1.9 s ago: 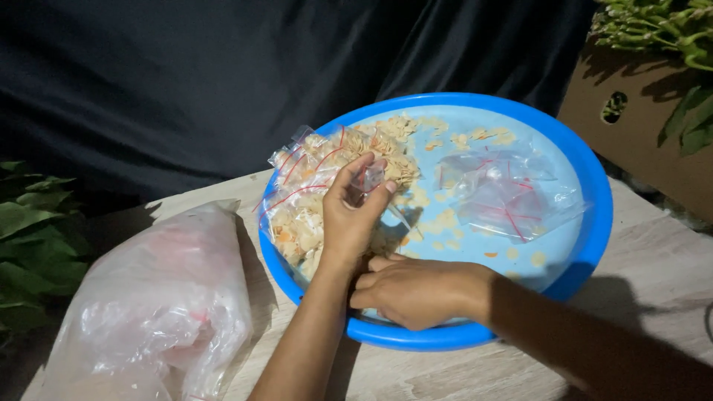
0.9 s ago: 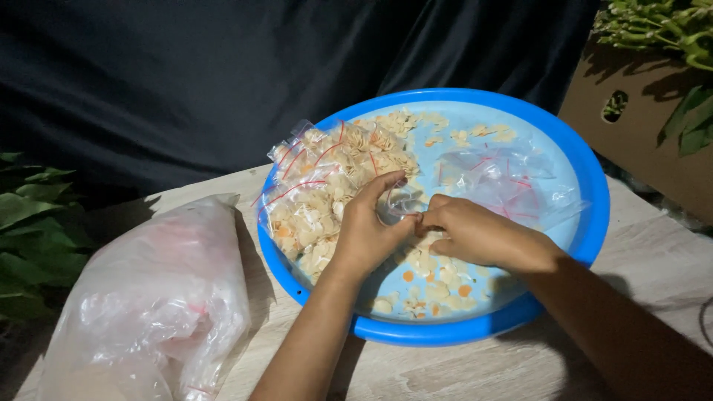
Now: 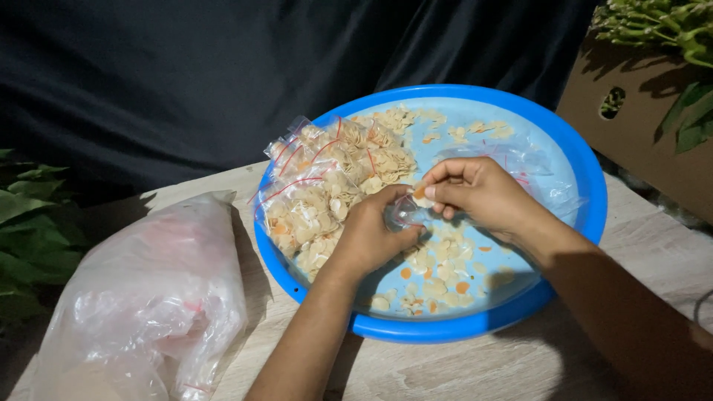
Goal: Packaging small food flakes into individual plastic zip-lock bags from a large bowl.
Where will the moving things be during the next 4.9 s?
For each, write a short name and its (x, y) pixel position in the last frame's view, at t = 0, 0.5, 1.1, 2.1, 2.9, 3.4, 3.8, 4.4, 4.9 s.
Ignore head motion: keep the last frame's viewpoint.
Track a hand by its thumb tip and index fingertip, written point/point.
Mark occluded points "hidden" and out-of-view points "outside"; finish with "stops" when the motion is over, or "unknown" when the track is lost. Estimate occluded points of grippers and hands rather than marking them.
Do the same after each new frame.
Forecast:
small clear zip-lock bag: (407, 215) (411, 220) (405, 214) (392, 204) (393, 206) (393, 206) (395, 203) (396, 205) (409, 215)
pinch of pale food flakes: hidden hidden hidden hidden hidden hidden hidden (439, 235) (430, 184)
left hand: (422, 233)/(413, 190) (430, 239)/(420, 193) (426, 230)/(413, 188) (409, 218)/(394, 179) (408, 217)/(394, 179) (408, 217)/(395, 180) (409, 217)/(395, 179) (411, 218)/(396, 180) (419, 233)/(410, 189)
right hand: (426, 194)/(419, 189) (424, 202)/(417, 196) (438, 182)/(416, 176) (430, 262)/(420, 242) (432, 242)/(426, 249) (442, 234)/(424, 239) (461, 273)/(434, 251) (435, 247)/(434, 247) (434, 191)/(427, 181)

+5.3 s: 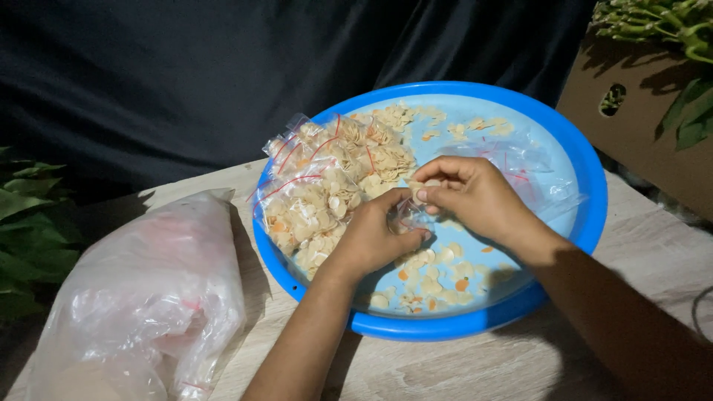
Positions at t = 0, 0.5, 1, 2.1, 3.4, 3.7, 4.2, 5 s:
small clear zip-lock bag: (411, 218) (412, 218) (411, 216) (401, 207) (415, 222) stops
pinch of pale food flakes: hidden hidden hidden (433, 260) (425, 184) (417, 189) (416, 201) (409, 213)
left hand: (428, 238)/(418, 196) (427, 238)/(418, 200) (429, 237)/(418, 197) (412, 223)/(400, 184) (432, 246)/(425, 203) (432, 244)/(424, 206) (429, 241)/(422, 202) (427, 238)/(418, 193)
right hand: (421, 196)/(411, 180) (418, 205)/(405, 192) (421, 205)/(409, 196) (438, 291)/(421, 263) (422, 195)/(418, 180) (415, 202)/(408, 184) (418, 210)/(410, 194) (441, 211)/(421, 215)

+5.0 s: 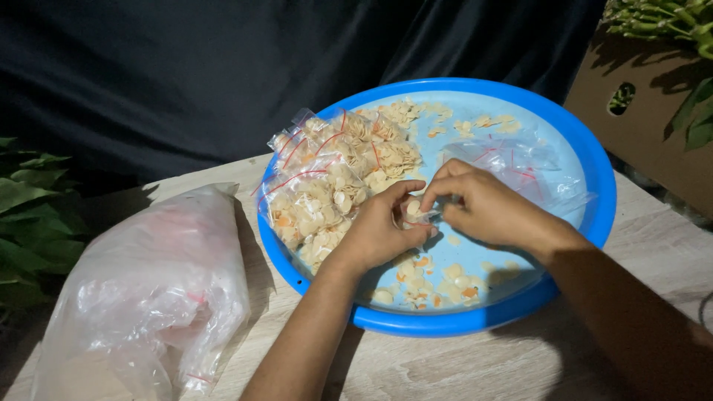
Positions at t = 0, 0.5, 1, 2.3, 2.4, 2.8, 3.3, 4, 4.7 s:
small clear zip-lock bag: (418, 216) (418, 213) (407, 207) (398, 197) (398, 198) (397, 198) (408, 201) (414, 210) (412, 210)
pinch of pale food flakes: hidden hidden hidden hidden hidden (426, 292) (432, 281) (421, 192) (416, 201)
left hand: (433, 234)/(424, 189) (437, 233)/(416, 171) (432, 217)/(414, 165) (419, 203)/(409, 169) (419, 203)/(407, 169) (424, 209)/(407, 170) (434, 219)/(422, 176) (440, 236)/(430, 201) (438, 228)/(428, 196)
right hand: (447, 207)/(427, 211) (429, 186)/(421, 184) (436, 206)/(416, 200) (428, 261)/(412, 265) (422, 271)/(397, 267) (436, 302)/(423, 302) (435, 292)/(426, 290) (426, 196)/(416, 190) (428, 198)/(414, 195)

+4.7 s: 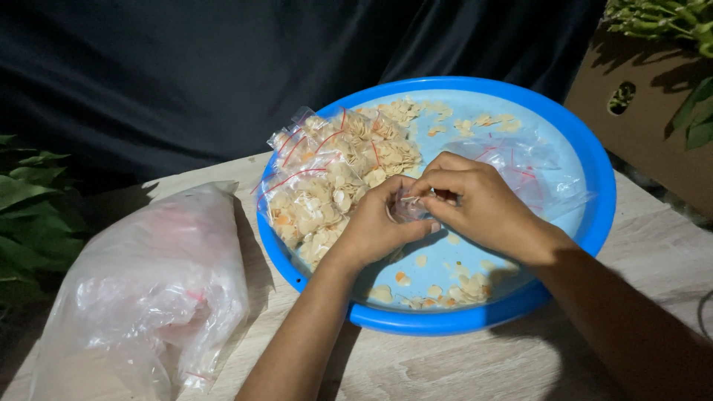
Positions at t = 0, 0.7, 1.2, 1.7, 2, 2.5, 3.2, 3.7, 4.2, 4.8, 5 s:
small clear zip-lock bag: (411, 209) (412, 210) (413, 208) (413, 209) (409, 208) (383, 191) (376, 190) (384, 195) (393, 194) stops
pinch of pale food flakes: hidden hidden hidden hidden hidden hidden hidden (415, 251) (414, 255) (419, 249) (428, 233)
left hand: (438, 227)/(427, 195) (436, 229)/(424, 198) (438, 231)/(427, 195) (441, 227)/(427, 193) (436, 224)/(421, 192) (409, 190)/(387, 167) (400, 184)/(376, 162) (408, 197)/(377, 164) (411, 202)/(379, 154) (416, 203)/(398, 173) (414, 203)/(396, 169)
right hand: (427, 197)/(413, 194) (423, 199)/(408, 189) (431, 196)/(429, 193) (447, 181)/(447, 200) (447, 194)/(438, 200) (391, 270)/(356, 276) (421, 232)/(395, 251) (422, 259)/(405, 247) (419, 268)/(401, 250) (417, 256)/(408, 257) (422, 248)/(410, 247)

